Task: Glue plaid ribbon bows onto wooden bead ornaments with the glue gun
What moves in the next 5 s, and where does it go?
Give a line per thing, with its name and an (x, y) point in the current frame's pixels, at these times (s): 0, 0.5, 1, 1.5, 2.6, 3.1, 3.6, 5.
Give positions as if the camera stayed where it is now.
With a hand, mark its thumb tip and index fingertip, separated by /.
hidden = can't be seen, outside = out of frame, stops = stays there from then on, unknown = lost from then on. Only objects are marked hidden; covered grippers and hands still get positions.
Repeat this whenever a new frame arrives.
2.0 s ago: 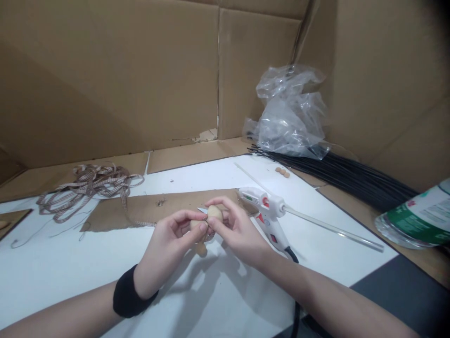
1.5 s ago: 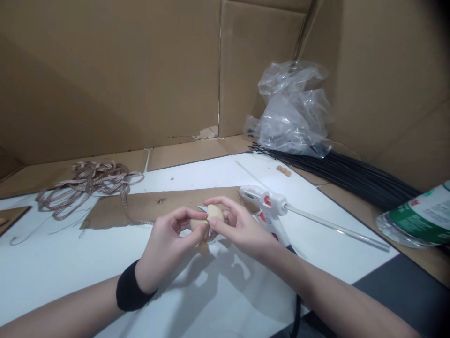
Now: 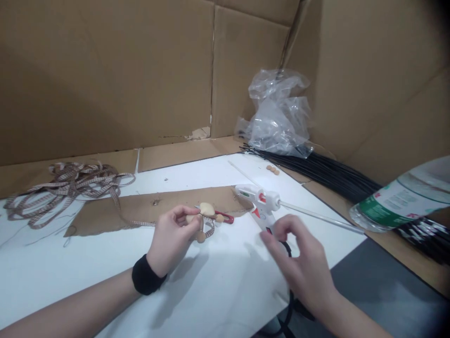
beige fabric bow with wooden beads: (202, 216) (204, 214) (203, 214) (204, 217) (204, 219) (205, 216) (207, 218) (216, 240)
white hot glue gun: (262, 203) (265, 197) (262, 202) (276, 247) (269, 257) (306, 230) (260, 201) (263, 201)
left hand: (204, 217)/(200, 215) (203, 216)/(200, 216) (202, 217)/(199, 216) (204, 219)/(201, 217) (206, 221)/(203, 218) (204, 219)/(201, 216) (207, 222)/(202, 220) (213, 238)/(215, 236)
right hand: (260, 229)/(272, 235) (261, 214)/(278, 212) (253, 210)/(252, 209) (266, 270)/(252, 254) (258, 276)/(248, 262) (282, 240)/(274, 231) (252, 209)/(252, 209) (221, 224)/(216, 222)

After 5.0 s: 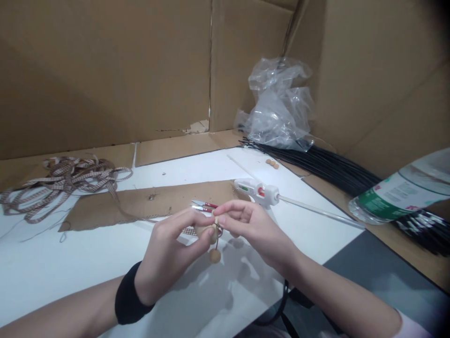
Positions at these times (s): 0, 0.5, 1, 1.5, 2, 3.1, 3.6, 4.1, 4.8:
beige fabric bow with wooden beads: (214, 233) (213, 226) (216, 220) (213, 218) (210, 219) (208, 219) (209, 221) (206, 219) (213, 232)
long plaid ribbon: (146, 221) (148, 218) (148, 217) (161, 205) (160, 202) (156, 196) (154, 196) stops
left hand: (212, 231)/(213, 229) (204, 221)/(213, 213) (217, 223)/(214, 233) (217, 222)/(212, 230) (216, 221)/(217, 219) (215, 219)/(219, 208) (217, 221)/(221, 211) (213, 218)/(213, 227) (215, 233)/(211, 243)
right hand: (219, 217)/(214, 215) (220, 211)/(216, 208) (218, 213)/(218, 195) (219, 216)/(217, 198) (221, 218)/(218, 196) (218, 221)/(217, 224) (221, 221)/(217, 224) (211, 220)/(211, 218) (215, 224)/(212, 226)

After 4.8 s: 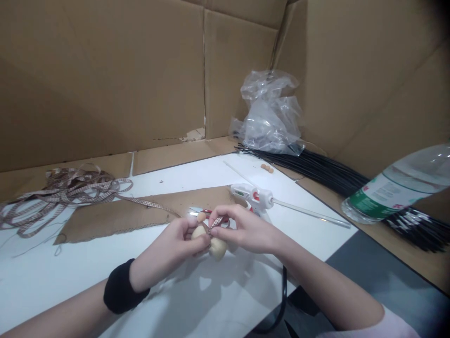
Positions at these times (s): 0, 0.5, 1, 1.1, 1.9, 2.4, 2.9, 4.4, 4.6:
beige fabric bow with wooden beads: (210, 238) (201, 243) (201, 244) (201, 243) (201, 216) (204, 221) stops
white hot glue gun: (256, 199) (256, 199) (256, 199) (256, 199) (266, 201) (278, 259) (275, 256) (274, 260) (276, 262)
left hand: (212, 239)/(209, 249) (210, 226)/(209, 232) (204, 237)/(199, 245) (203, 236)/(196, 243) (198, 215)/(198, 221) (200, 219)/(199, 224) stops
right hand: (212, 230)/(209, 232) (214, 234)/(210, 237) (215, 235)/(210, 236) (215, 235)/(208, 234) (260, 210)/(254, 209) (273, 286)/(258, 257) (273, 286)/(256, 259) (270, 280)/(263, 269) (274, 286)/(265, 268)

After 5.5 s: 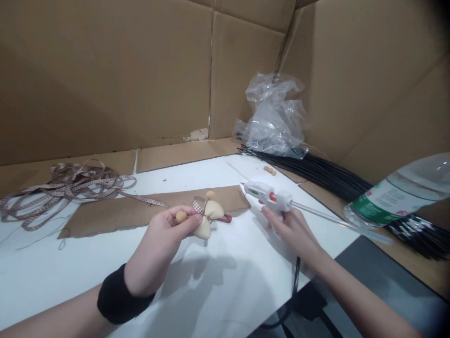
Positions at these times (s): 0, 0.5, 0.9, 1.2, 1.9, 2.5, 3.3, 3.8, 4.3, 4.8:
beige fabric bow with wooden beads: (207, 217) (208, 220) (192, 196) (194, 199) (214, 230) (217, 249) (217, 256) (219, 255) (217, 245) (209, 229)
white hot glue gun: (271, 200) (268, 200) (268, 201) (260, 202) stops
long plaid ribbon: (151, 201) (152, 201) (134, 195) (133, 195) (156, 200) stops
left hand: (201, 214)/(200, 219) (205, 217)/(207, 226) (189, 196)/(187, 203) (188, 198)/(185, 200) (209, 222)/(203, 245) (219, 245)/(210, 264) (218, 245)/(213, 255) (217, 242)/(219, 255) (218, 248)/(217, 250) (210, 228)/(207, 242)
right hand: (263, 207)/(265, 222) (260, 210)/(257, 209) (264, 209)/(258, 209) (255, 212)/(252, 211) (284, 252)/(290, 245) (232, 242)/(229, 255) (228, 244)/(225, 249) (230, 245)/(230, 249) (224, 241)/(227, 246) (218, 239)/(215, 227)

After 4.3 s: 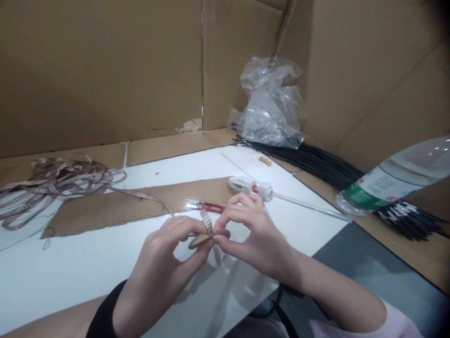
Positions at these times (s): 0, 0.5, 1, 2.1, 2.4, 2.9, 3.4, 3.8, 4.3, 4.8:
beige fabric bow with wooden beads: (210, 238) (201, 222) (202, 220) (174, 244) (177, 254) (179, 255) (177, 253) (180, 246) (177, 238) (173, 237)
red thread snips: (207, 207) (207, 207) (207, 207) (210, 244) (202, 254) (198, 253) (196, 251) (206, 218) (196, 210) (186, 210)
left hand: (211, 241)/(209, 242) (202, 221)/(200, 235) (205, 217)/(207, 227) (167, 247)/(165, 239) (166, 257)/(162, 263) (164, 260)/(170, 265) (164, 257)/(170, 261) (176, 244)/(163, 244) (176, 235)/(179, 249) (171, 232)/(172, 247)
right hand: (217, 233)/(220, 238) (210, 232)/(207, 219) (213, 215)/(208, 214) (215, 246)/(230, 262) (208, 254)/(231, 269) (201, 257)/(227, 271) (201, 252)/(228, 271) (193, 260)/(197, 237) (184, 233)/(195, 246) (176, 237)/(182, 245)

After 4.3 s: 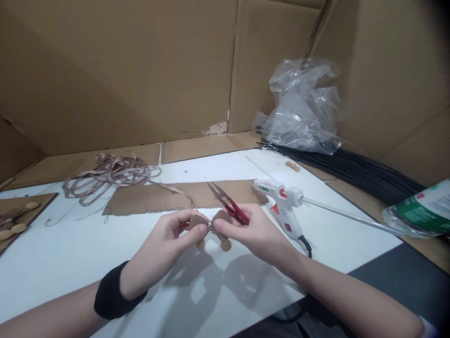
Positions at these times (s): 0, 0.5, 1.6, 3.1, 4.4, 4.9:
red thread snips: (229, 204) (218, 203) (216, 214) (256, 193) (244, 219) (238, 220)
long plaid ribbon: (174, 190) (174, 190) (174, 190) (185, 189) (184, 190) (181, 190)
left hand: (209, 223)/(211, 236) (204, 221)/(204, 234) (213, 226)/(208, 244) (227, 201)/(219, 226) (220, 219)/(212, 237) (221, 222)/(215, 240)
right hand: (216, 223)/(225, 235) (208, 226)/(213, 234) (217, 238)/(223, 236) (229, 207)/(223, 208) (232, 223)/(223, 224) (233, 226)/(227, 227)

